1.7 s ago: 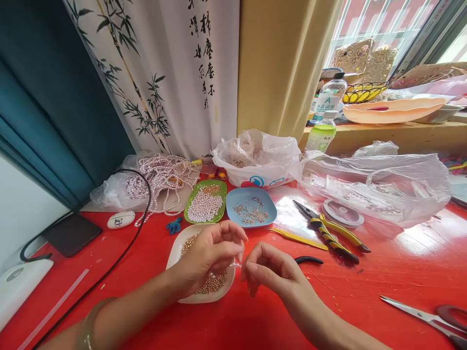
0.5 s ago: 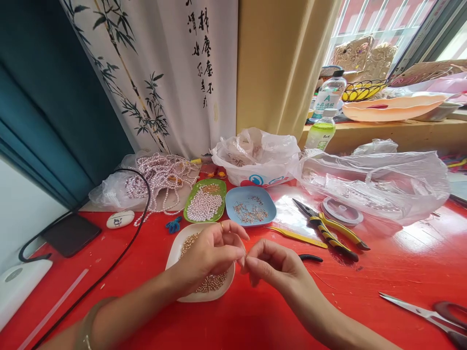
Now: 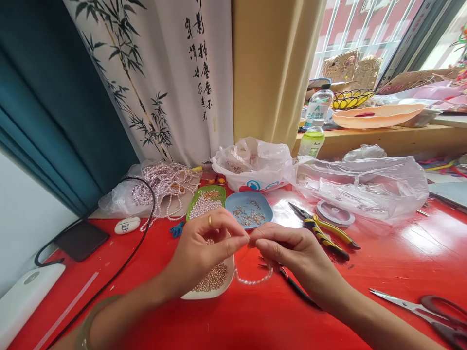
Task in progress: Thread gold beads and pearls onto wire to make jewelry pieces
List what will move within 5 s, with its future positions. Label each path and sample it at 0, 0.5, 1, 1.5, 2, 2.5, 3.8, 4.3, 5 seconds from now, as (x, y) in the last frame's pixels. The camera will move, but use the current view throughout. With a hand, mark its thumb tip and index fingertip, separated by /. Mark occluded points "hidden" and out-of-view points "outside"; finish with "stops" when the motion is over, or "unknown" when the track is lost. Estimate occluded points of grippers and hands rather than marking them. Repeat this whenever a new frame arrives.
pearl and gold bead strand on wire: (253, 282) (258, 313) (257, 282) (253, 283) (254, 288) (253, 287) (256, 295) (269, 305) (266, 302)
left hand: (246, 238)/(245, 244) (271, 239)/(265, 233) (239, 225)/(235, 226) (215, 250)/(219, 252) (230, 237)/(230, 240) (235, 236)/(233, 237) (235, 242)/(234, 239) (234, 244)/(232, 239) (233, 235)/(233, 235)
right hand: (255, 243)/(248, 248) (259, 248)/(258, 274) (247, 233)/(243, 243) (240, 235)/(241, 241) (243, 241)/(245, 252) (245, 248)/(243, 258) (240, 254)/(238, 267) (243, 252)/(245, 262) (235, 244)/(235, 248)

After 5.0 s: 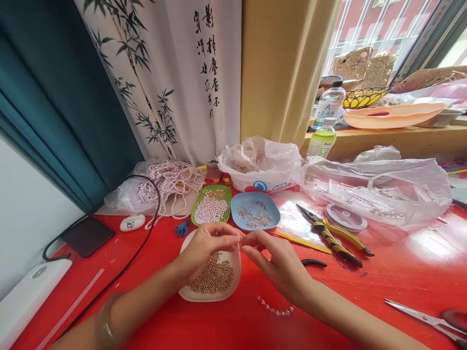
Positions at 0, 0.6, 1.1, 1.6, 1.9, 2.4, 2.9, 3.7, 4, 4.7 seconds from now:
pearl and gold bead strand on wire: (276, 311) (258, 292) (255, 271) (246, 279) (258, 275) (246, 293) (246, 289) (246, 291) stops
left hand: (241, 239)/(241, 239) (255, 228)/(254, 226) (258, 237)/(260, 234) (259, 257)/(258, 256) (265, 279)/(272, 266) (257, 242)/(254, 241) (250, 236)/(249, 235) (253, 255)/(251, 240) (251, 256)/(251, 243) (245, 254)/(251, 245)
right hand: (242, 248)/(242, 253) (254, 213)/(256, 220) (263, 200)/(270, 210) (276, 191)/(287, 200) (261, 205)/(267, 212) (252, 215)/(253, 225) (246, 237)/(251, 247) (249, 240)/(250, 249) (254, 240)/(256, 251) (275, 223)/(278, 231)

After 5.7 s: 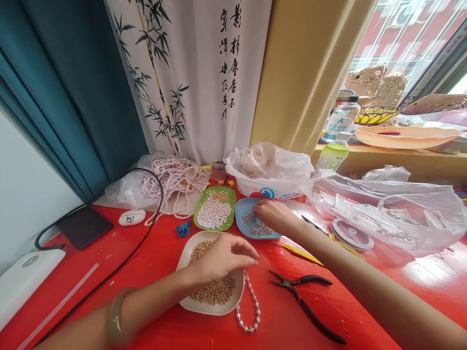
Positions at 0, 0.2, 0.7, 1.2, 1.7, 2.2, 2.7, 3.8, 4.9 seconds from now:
left hand: (258, 262)/(258, 260) (258, 264)/(259, 261) (254, 263)/(259, 262) (249, 255)/(252, 255) (205, 217)/(208, 214) (218, 212)/(222, 211) (239, 224)/(237, 220) (244, 232)/(238, 231) (250, 253)/(252, 260)
right hand: (258, 215)/(258, 218) (252, 224)/(250, 217) (249, 217)/(249, 215) (264, 223)/(262, 225) (258, 224)/(258, 226) (259, 216)/(255, 211) (252, 229)/(247, 222) (247, 234)/(247, 235) (266, 288)/(257, 298)

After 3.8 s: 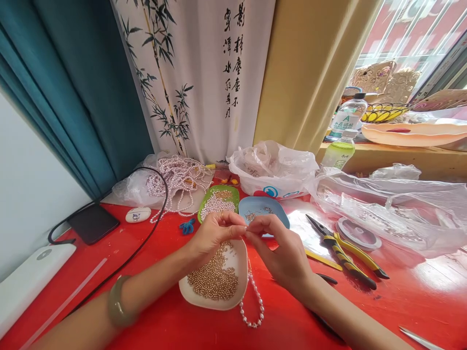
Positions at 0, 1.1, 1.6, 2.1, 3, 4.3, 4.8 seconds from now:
pearl and gold bead strand on wire: (252, 302) (252, 302) (247, 320) (249, 333) (259, 316) (253, 324) (255, 318)
left hand: (249, 229)/(243, 228) (254, 251)/(257, 257) (247, 254)/(250, 253) (259, 270)/(262, 280) (268, 270)/(268, 268) (264, 279)/(265, 282) (268, 272)/(270, 271)
right hand: (252, 231)/(251, 232) (270, 285)/(262, 295) (263, 334)/(246, 331) (290, 265)/(291, 268) (279, 282)/(276, 285) (285, 262)/(285, 266) (281, 275)/(282, 280)

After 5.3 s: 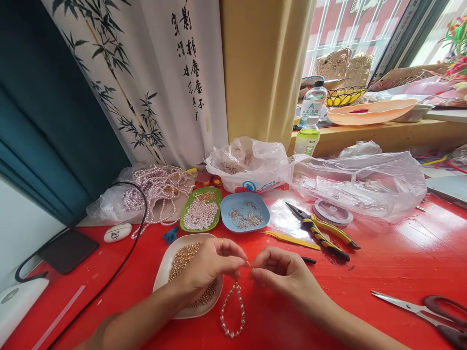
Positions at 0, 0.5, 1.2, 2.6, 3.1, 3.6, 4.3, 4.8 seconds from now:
pearl and gold bead strand on wire: (233, 311) (232, 309) (232, 307) (239, 300) (226, 314) (218, 307) (218, 307) (217, 302)
black-handled needle-nose pliers: (307, 262) (307, 262) (307, 262) (307, 262) (307, 262) (307, 262) (294, 262) (269, 269)
left hand: (246, 263)/(246, 261) (245, 262)/(246, 261) (245, 260)/(246, 256) (251, 266)/(260, 259) (257, 274)/(264, 281) (251, 260)/(252, 260) (247, 257)/(249, 253) (241, 249)/(242, 245)
right hand: (250, 272)/(255, 274) (249, 270)/(255, 272) (248, 267)/(255, 270) (253, 267)/(251, 259) (253, 269)/(260, 273) (273, 237)/(271, 242) (288, 263)/(278, 256) (273, 267)/(259, 271)

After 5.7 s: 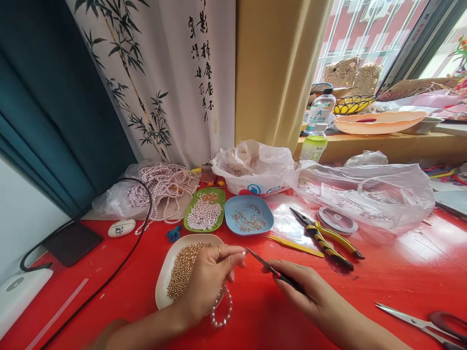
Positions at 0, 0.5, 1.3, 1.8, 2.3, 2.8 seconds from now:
pearl and gold bead strand on wire: (222, 305) (220, 306) (222, 303) (222, 303) (224, 302) (231, 299)
black-handled needle-nose pliers: (282, 277) (283, 279) (290, 291) (288, 289) stops
left hand: (244, 252)/(247, 259) (246, 250)/(248, 255) (249, 254)/(250, 250) (248, 255)/(251, 255) (250, 257)/(249, 260) (252, 268)/(255, 263)
right hand: (276, 278)/(261, 266) (279, 276)/(265, 257) (286, 269)/(267, 290) (282, 272)/(273, 299) (282, 294)/(264, 281) (288, 299)/(270, 278)

